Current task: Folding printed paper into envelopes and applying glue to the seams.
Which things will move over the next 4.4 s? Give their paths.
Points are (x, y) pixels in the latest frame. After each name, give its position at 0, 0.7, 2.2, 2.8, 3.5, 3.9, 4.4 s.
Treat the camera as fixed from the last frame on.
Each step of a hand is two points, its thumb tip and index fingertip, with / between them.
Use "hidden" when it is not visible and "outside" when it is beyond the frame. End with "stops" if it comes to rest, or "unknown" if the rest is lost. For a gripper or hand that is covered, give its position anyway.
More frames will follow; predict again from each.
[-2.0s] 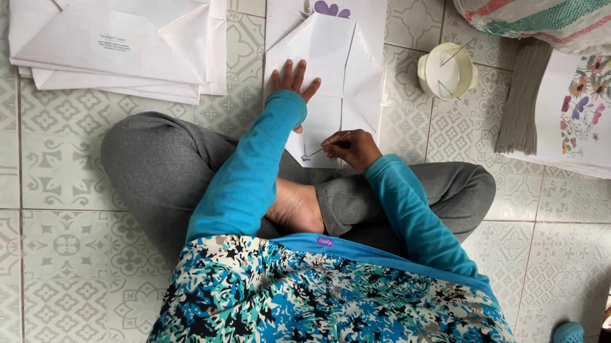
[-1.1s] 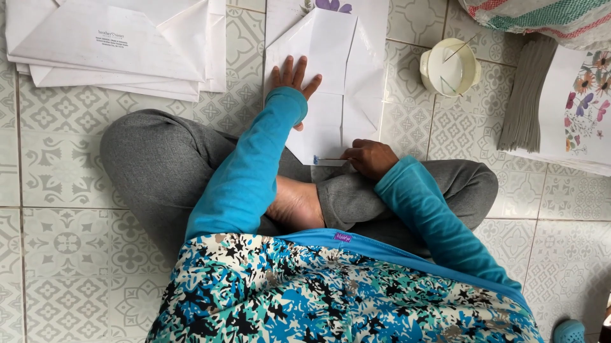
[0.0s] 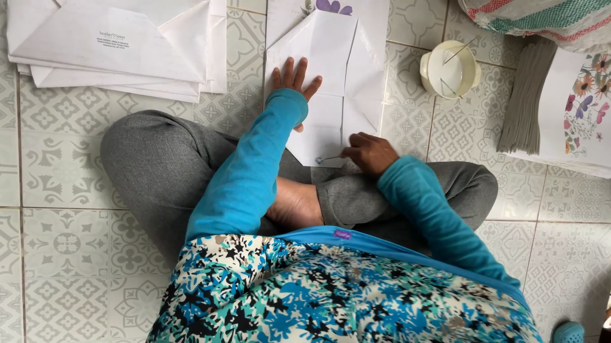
thin blue-tipped glue brush: (343, 156) (342, 149) (324, 153) (403, 106) (452, 104) stops
left hand: (296, 132)/(320, 77) (290, 121)/(318, 77) (282, 101)/(319, 79) (283, 105)/(310, 81) (281, 80)/(296, 45) (278, 96)/(300, 85) (301, 98)/(339, 92)
right hand: (349, 155)/(343, 154) (353, 150)/(345, 146) (333, 155)/(329, 153) (411, 120)/(407, 110) (423, 103)/(433, 75) (367, 108)/(359, 95) (356, 172)/(350, 172)

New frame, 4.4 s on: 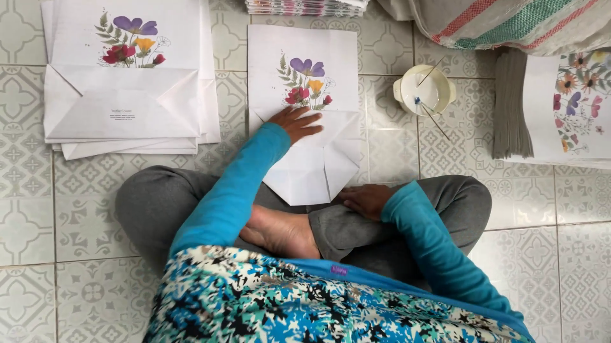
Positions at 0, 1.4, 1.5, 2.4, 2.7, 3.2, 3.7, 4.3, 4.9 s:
white floral paper bag: (304, 105) (296, 84) (296, 84) (295, 83) (295, 85) (299, 92) (307, 105) outside outside
left hand: (287, 139)/(320, 129) (286, 128)/(281, 103) (286, 123)/(278, 98) (282, 119)/(279, 94) (283, 120)/(279, 97) (250, 119)/(233, 108) (261, 136)/(256, 123) outside outside
right hand: (344, 200)/(341, 200) (296, 116)/(301, 91) (296, 116)/(299, 91) (313, 106)/(323, 83) (323, 109)/(331, 88) (360, 136)/(368, 125) (361, 147)/(369, 136) outside outside

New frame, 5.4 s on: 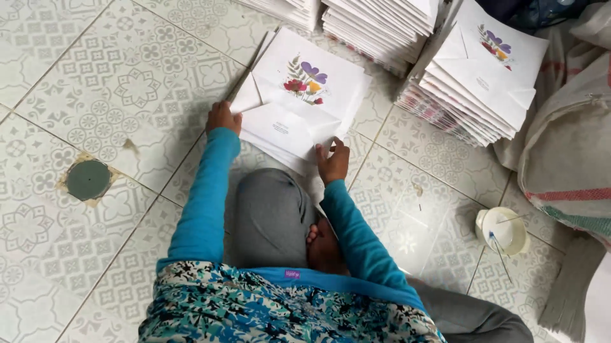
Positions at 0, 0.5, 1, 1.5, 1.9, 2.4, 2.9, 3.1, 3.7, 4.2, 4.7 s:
white floral paper bag: (296, 95) (376, 168) (405, 174) (404, 185) (402, 184) (401, 184) (402, 182) (401, 180) stops
thin blue-tipped glue brush: (500, 254) (500, 254) (500, 254) (500, 254) (497, 244) (501, 248) (490, 249) (450, 202) (414, 161) (408, 160) (405, 164)
left hand: (239, 115)/(230, 109) (311, 171)/(310, 160) (349, 194)/(352, 201) (368, 202)/(400, 192) (370, 201)/(399, 191) (367, 203)/(399, 192) (375, 202)/(399, 189) (377, 204)/(398, 189) (378, 207)/(399, 189) stops
right hand: (319, 145)/(336, 138) (421, 221)/(441, 206) (414, 242)/(433, 214) (409, 229)/(438, 212) (499, 245)/(499, 241) (501, 251)/(500, 247) (489, 251)/(490, 246) (456, 207)/(457, 202) (412, 161)/(413, 157) (406, 164)/(407, 157) (403, 165)/(403, 161)

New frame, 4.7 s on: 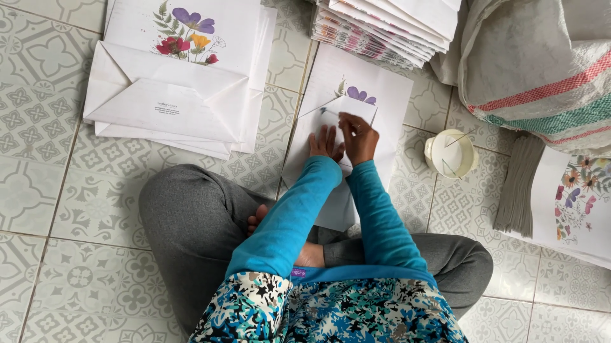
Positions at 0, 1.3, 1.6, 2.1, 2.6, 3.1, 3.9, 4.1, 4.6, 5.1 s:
thin blue-tipped glue brush: (344, 118) (414, 152) (401, 119) (417, 151) (471, 151) (483, 176) (479, 188) (473, 187) (470, 188) (436, 188)
left hand: (325, 174)/(344, 146) (310, 171)/(346, 144) (309, 171)/(345, 144) (310, 170)/(346, 143) (316, 172)/(343, 144) (310, 181)/(322, 150) (304, 184)/(317, 153) (305, 183)/(318, 153) (305, 184)/(318, 153) (302, 179)/(317, 148)
right hand: (342, 119)/(342, 113) (413, 153)/(411, 148) (400, 118)/(396, 118) (417, 149)/(416, 151) (473, 150)/(471, 146) (479, 174)/(478, 168) (477, 183)/(476, 178) (475, 185)/(471, 183) (473, 187)/(469, 186) (442, 188)/(439, 185)

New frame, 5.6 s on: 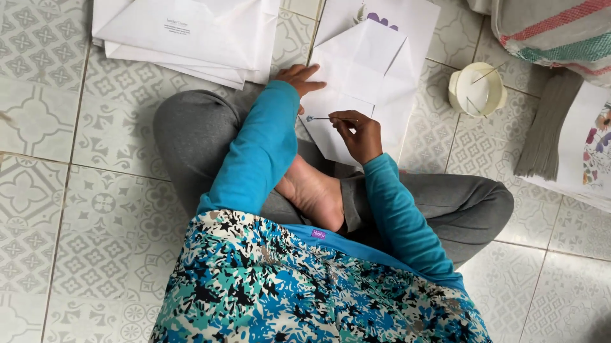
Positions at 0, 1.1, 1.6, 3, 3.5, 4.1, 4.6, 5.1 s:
thin blue-tipped glue brush: (332, 118) (333, 129) (329, 122) (374, 160) (358, 154) (406, 147) (406, 147) (438, 125)
right hand: (334, 120)/(331, 116) (329, 127)/(324, 125) (324, 122)/(317, 121) (368, 156)/(368, 156) (353, 152)/(353, 150) (403, 145)/(403, 144) (403, 147)/(402, 142) (446, 129)/(447, 122)

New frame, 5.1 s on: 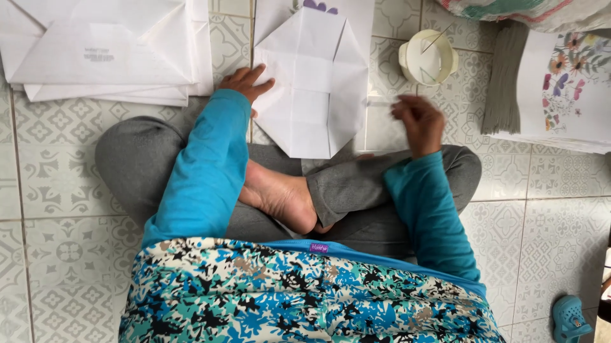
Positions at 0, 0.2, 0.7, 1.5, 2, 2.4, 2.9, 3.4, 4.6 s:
white floral paper bag: (311, 63) (313, 57) (310, 57) (320, 60) (319, 50) (318, 35) (317, 38) (318, 32) (363, 19)
thin blue-tipped glue brush: (391, 103) (449, 74) (437, 86) (437, 86) (437, 86) (437, 86) (437, 86) (437, 86) hidden
left hand: (251, 113)/(272, 80) (257, 102)/(269, 81) (258, 76)/(257, 24) (277, 81)/(286, 79) (301, 96)/(308, 72) (306, 86)/(308, 57) (306, 68)/(293, 39) (307, 63)/(299, 35) (264, 65)/(254, 40)
right hand: (398, 106)/(398, 98) (453, 77)/(456, 73) (463, 92)/(493, 85) (334, 167)/(329, 146) (303, 95)/(310, 67) (319, 70)/(334, 44) (323, 67)/(345, 41) (330, 61)/(345, 37) (425, 93)/(430, 90)

